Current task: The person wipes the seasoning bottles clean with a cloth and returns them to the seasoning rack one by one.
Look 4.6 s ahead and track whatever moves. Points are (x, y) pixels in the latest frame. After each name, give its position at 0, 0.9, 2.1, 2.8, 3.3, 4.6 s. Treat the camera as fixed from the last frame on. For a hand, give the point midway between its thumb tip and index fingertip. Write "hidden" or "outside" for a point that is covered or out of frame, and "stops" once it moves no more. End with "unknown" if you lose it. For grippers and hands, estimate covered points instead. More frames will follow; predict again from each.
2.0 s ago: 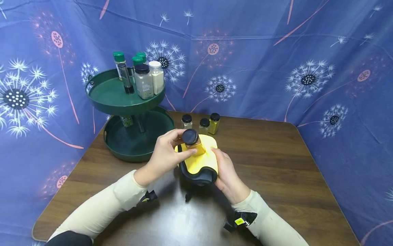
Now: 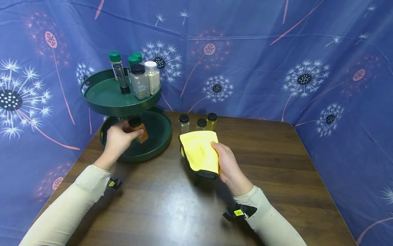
black-capped jar of orange spice: (139, 131) (123, 131) (118, 133) stops
left hand: (140, 130) (124, 130) (118, 130) (119, 125) (155, 129) (188, 123)

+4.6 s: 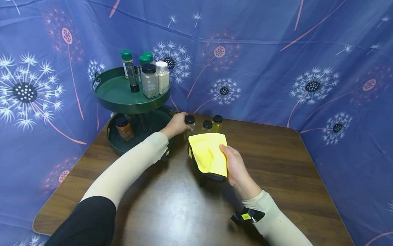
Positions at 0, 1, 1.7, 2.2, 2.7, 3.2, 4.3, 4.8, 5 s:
yellow cloth with black trim: (208, 156) (209, 156) (213, 154) (214, 151) (211, 152) (209, 153) (195, 156) (193, 151) (193, 156)
small black-capped jar of pale seasoning: (190, 125) (189, 122) (184, 136) (191, 155) (197, 163) (199, 166) hidden hidden hidden
left hand: (194, 123) (194, 122) (189, 136) (197, 157) (203, 165) (204, 168) (203, 166) stops
right hand: (221, 147) (222, 148) (225, 146) (224, 144) (220, 146) (214, 148) (204, 165) (198, 158) (200, 165)

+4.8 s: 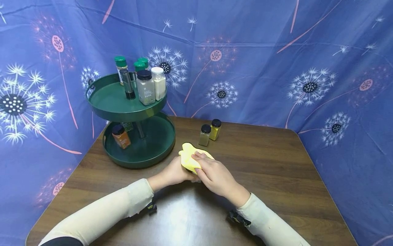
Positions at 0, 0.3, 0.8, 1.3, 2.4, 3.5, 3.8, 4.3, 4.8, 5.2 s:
yellow cloth with black trim: (192, 158) (192, 163) (199, 164) (194, 167) (210, 170) (211, 165) (210, 167) (211, 165) (213, 164) (215, 163)
right hand: (197, 165) (200, 172) (205, 165) (204, 175) (215, 165) (218, 160) (218, 162) (218, 158) (223, 156) (226, 155)

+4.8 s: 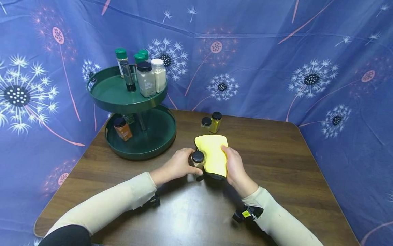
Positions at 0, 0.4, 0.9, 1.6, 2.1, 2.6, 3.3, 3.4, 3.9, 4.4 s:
right hand: (223, 149) (225, 148) (223, 147) (215, 154) (219, 151) (221, 148) (221, 148) (221, 147) (217, 154) (224, 146)

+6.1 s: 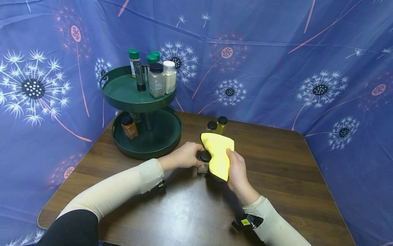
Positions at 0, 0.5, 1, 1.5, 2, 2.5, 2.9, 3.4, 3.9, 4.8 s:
yellow cloth with black trim: (219, 155) (218, 161) (216, 163) (221, 154) (218, 161) (224, 151) (227, 153) (225, 153) (217, 162) (221, 157)
right hand: (228, 151) (224, 156) (224, 159) (230, 150) (225, 157) (235, 146) (239, 146) (237, 148) (225, 158) (229, 152)

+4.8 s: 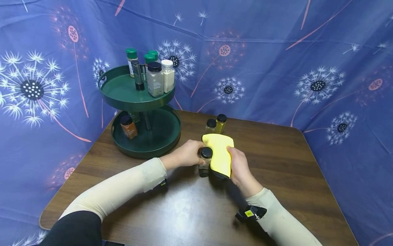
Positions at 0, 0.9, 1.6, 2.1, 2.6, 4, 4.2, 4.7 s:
yellow cloth with black trim: (220, 154) (218, 159) (220, 158) (221, 153) hidden (222, 148) (223, 147) (215, 151)
small black-capped jar of pale seasoning: (206, 158) (206, 158) (203, 156) (207, 149) (209, 143) (204, 139) (205, 142) (203, 139)
left hand: (209, 159) (209, 160) (208, 157) (212, 150) (213, 144) (209, 141) (209, 144) (206, 141)

